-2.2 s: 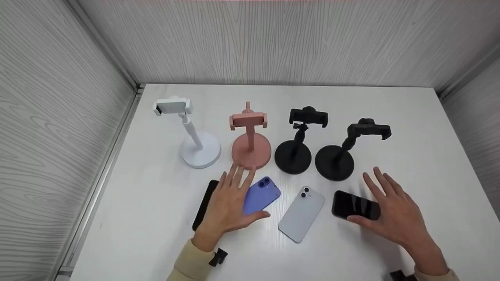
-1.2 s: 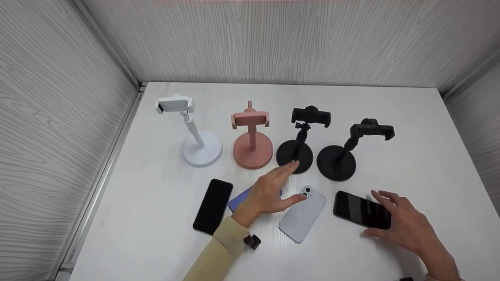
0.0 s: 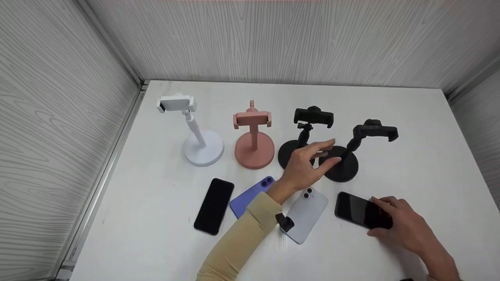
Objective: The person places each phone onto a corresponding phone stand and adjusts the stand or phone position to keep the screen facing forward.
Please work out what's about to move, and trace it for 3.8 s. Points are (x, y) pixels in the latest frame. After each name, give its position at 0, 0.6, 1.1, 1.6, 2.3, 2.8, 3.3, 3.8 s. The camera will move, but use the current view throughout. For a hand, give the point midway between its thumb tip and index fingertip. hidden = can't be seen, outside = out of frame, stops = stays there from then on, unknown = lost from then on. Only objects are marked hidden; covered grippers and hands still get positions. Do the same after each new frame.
left hand: (333, 148) (342, 139) (349, 136) (351, 134) (355, 128) stops

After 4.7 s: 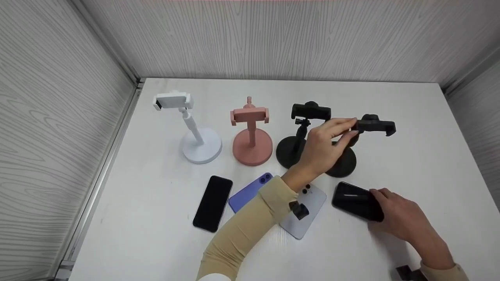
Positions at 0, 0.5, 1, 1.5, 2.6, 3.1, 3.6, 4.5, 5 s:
black smartphone: (359, 202) (361, 198) (364, 193) (366, 186) (370, 167) (372, 157) (373, 150) (374, 139) (376, 137)
right hand: (369, 203) (366, 201) (364, 197) (364, 192) (360, 172) (359, 162) (359, 152) (358, 139) (358, 137)

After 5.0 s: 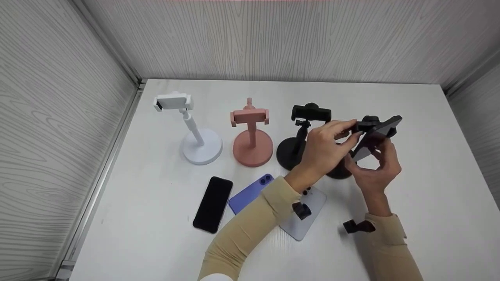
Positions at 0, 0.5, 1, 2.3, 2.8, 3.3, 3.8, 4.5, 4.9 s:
right hand: (358, 138) (359, 137) (360, 136) (366, 131) (366, 131) (366, 130) (365, 131) stops

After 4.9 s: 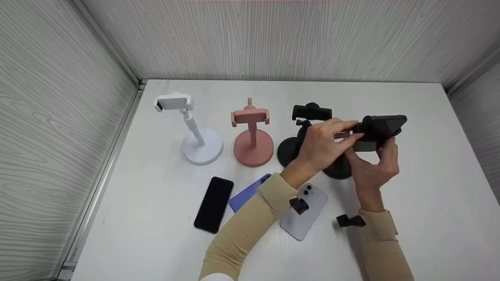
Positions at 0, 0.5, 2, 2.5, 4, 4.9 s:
black smartphone: (380, 133) (382, 132) (391, 131) stops
left hand: (356, 126) (351, 126) (290, 125) (289, 116) (293, 110) (293, 111)
right hand: (363, 131) (365, 130) (372, 130) (373, 131) (351, 169) (315, 185)

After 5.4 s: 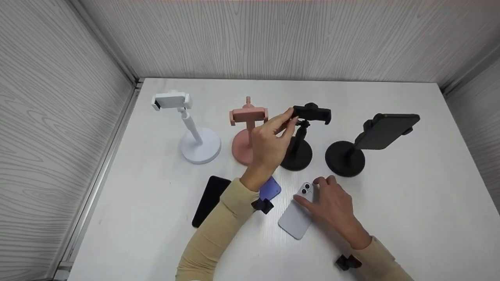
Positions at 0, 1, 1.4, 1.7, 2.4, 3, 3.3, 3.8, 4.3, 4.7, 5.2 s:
silver-white smartphone: (300, 211) (298, 210) (298, 210) (300, 210) (308, 210) (312, 212) (312, 213) (312, 213) (313, 213) (314, 212) (316, 210)
right hand: (303, 187) (294, 190) (292, 190) (292, 189) (294, 192) (296, 194) (296, 196) (304, 201) (310, 212) (312, 212) (315, 210)

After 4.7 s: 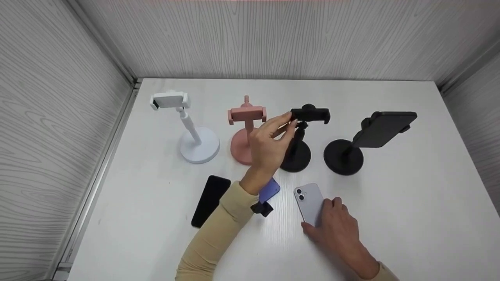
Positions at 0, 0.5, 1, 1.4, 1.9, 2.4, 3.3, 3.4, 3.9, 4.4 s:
silver-white smartphone: (313, 211) (315, 209) (315, 208) (314, 207) (314, 204) (316, 194) (313, 185) (313, 184) (311, 183) (308, 180)
right hand: (311, 211) (314, 209) (315, 207) (314, 206) (315, 203) (317, 194) (312, 185) (311, 185) (309, 184) (306, 184)

